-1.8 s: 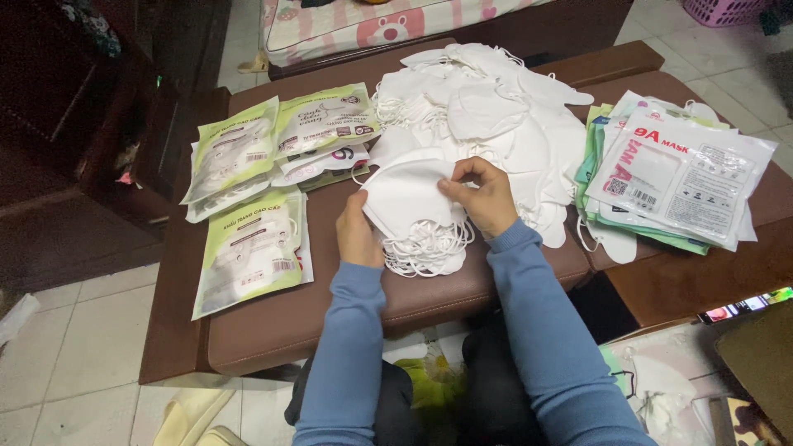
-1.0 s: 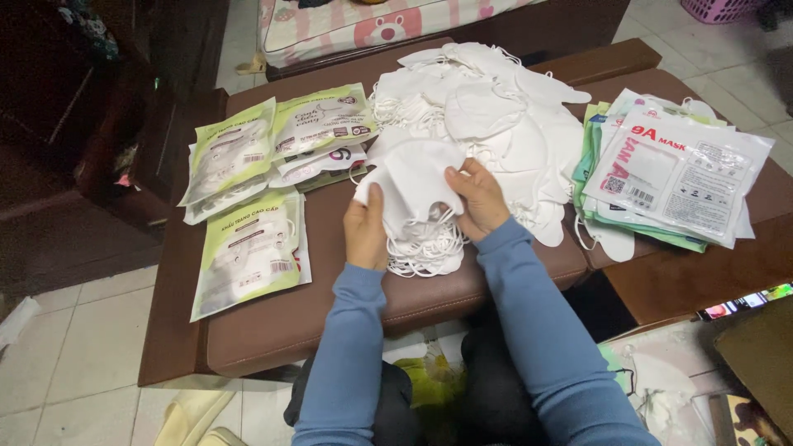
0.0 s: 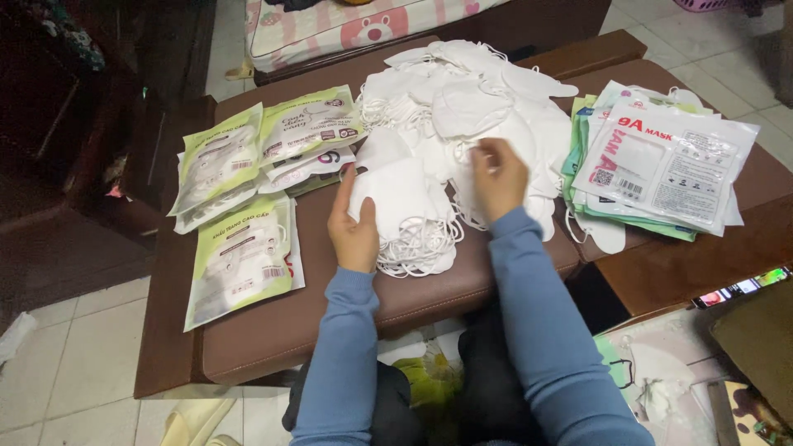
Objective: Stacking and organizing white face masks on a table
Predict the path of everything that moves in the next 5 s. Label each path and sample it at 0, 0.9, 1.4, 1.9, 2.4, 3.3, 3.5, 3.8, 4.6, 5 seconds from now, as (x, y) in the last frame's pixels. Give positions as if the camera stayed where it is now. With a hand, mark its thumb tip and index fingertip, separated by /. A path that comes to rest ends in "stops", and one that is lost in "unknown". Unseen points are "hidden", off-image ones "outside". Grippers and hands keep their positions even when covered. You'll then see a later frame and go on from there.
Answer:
thick stack of white masks: (413, 238) (413, 238) (413, 238) (413, 238) (413, 238) (400, 229) (398, 235) (436, 186) (518, 152) (619, 146)
small stack of white masks: hidden hidden hidden hidden hidden (338, 186) (340, 188) (342, 189) (391, 209) (392, 201)
white face mask: hidden (538, 106) (410, 189) (399, 196) hidden hidden hidden hidden hidden hidden
white face mask: hidden hidden hidden (483, 147) (404, 185) hidden hidden hidden hidden hidden
left hand: (369, 200)/(350, 168) (375, 202)/(382, 187) (373, 193)/(375, 191) (368, 196)/(360, 185) (360, 185)/(372, 178) (312, 194)/(279, 182) (314, 194)/(279, 180) (322, 193)/(270, 178) (376, 190)/(375, 184) (385, 183)/(378, 176)
right hand: (475, 154)/(479, 142) (583, 122)/(595, 113) (442, 160)/(443, 161) (509, 133)/(532, 115) (435, 169)/(447, 145) (394, 224)/(427, 169) (387, 229)/(415, 176) (432, 179)/(480, 128) (499, 133)/(505, 127) (398, 178)/(404, 169)

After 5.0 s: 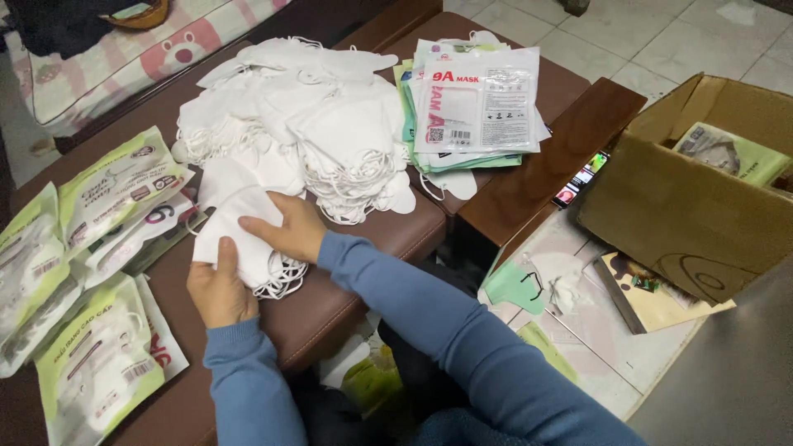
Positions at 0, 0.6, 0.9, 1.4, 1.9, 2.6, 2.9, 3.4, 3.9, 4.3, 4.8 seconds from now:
small stack of white masks: (248, 245) (253, 248) (264, 254) (262, 265) (257, 268) (269, 253) (266, 256) (266, 273) (274, 266) (272, 265) (276, 246)
white face mask: (347, 126) (347, 126) (329, 133) (256, 195) (247, 242) hidden hidden hidden hidden hidden hidden
white face mask: hidden hidden hidden hidden hidden (333, 135) (327, 122) (246, 241) (265, 225) (251, 227) hidden
left hand: (229, 231)/(221, 226) (231, 248)/(210, 227) (242, 251)/(234, 236) (189, 245)/(220, 237) (218, 240)/(216, 241) (238, 242)/(233, 240) (236, 243)/(231, 242) (201, 242)/(225, 236) (209, 240)/(232, 235) (233, 235)/(235, 231) (247, 235)/(244, 232)
right hand: (242, 221)/(248, 206) (336, 144)/(372, 104) (342, 146)/(356, 117) (278, 182)/(284, 142) (266, 204)/(265, 176) (351, 147)/(361, 133) (349, 123)/(351, 118) (255, 237)/(254, 201) (284, 196)/(293, 164) (251, 216)/(264, 202) (358, 138)/(381, 111)

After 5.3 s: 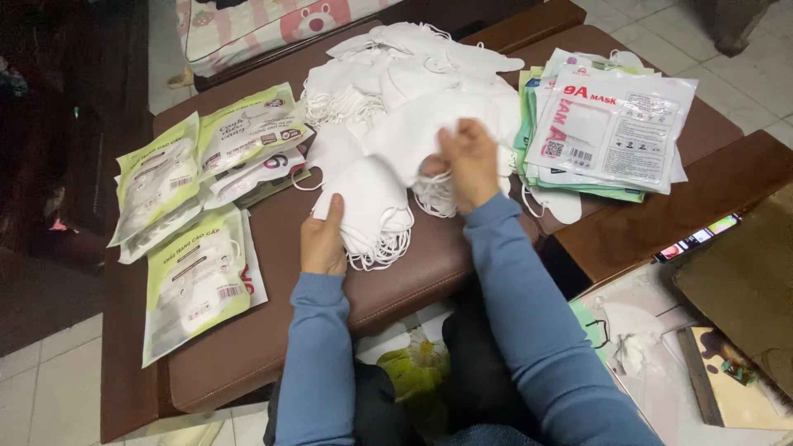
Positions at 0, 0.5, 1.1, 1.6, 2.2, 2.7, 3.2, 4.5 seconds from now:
small stack of white masks: (368, 211) (368, 221) (370, 215) (371, 226) (371, 216) (372, 213) (372, 229) (368, 214)
white face mask: (415, 136) (360, 197) hidden hidden hidden hidden hidden hidden
white face mask: hidden (454, 117) (449, 123) (368, 166) (363, 194) hidden hidden hidden
white face mask: hidden hidden hidden hidden (451, 123) (453, 116) (359, 183) (360, 195)
left hand: (342, 191)/(342, 192) (345, 197)/(332, 191) (354, 197)/(339, 191) (325, 189)/(337, 190) (354, 196)/(340, 189) (355, 197)/(340, 191) (333, 184)/(337, 183) (356, 199)/(337, 193)
right hand: (440, 130)/(448, 125) (423, 143)/(424, 133) (470, 132)/(484, 121) (393, 166)/(398, 161) (475, 121)/(517, 95) (475, 115)/(490, 98) (383, 178)/(385, 169) (474, 139)/(485, 126)

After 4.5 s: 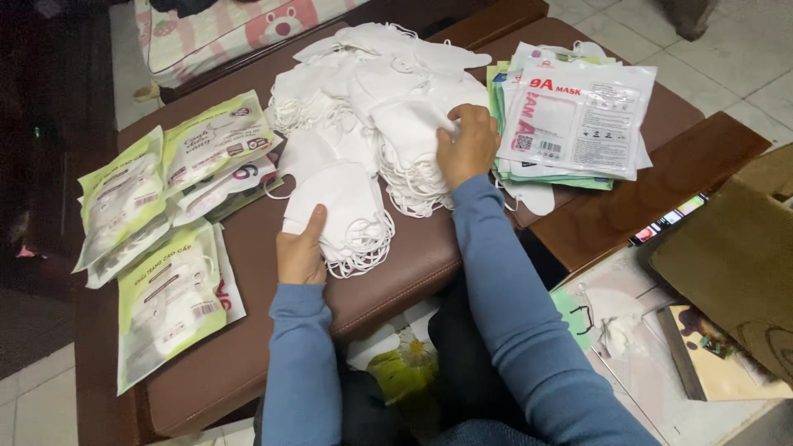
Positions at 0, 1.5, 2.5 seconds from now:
white face mask: (415, 126) (339, 201) hidden
white face mask: hidden (419, 122) (382, 148)
left hand: (327, 203)/(308, 198) (333, 205)/(322, 203) (308, 205)/(294, 190)
right hand: (443, 135)/(452, 121) (362, 176)/(361, 154) (418, 123)/(424, 114)

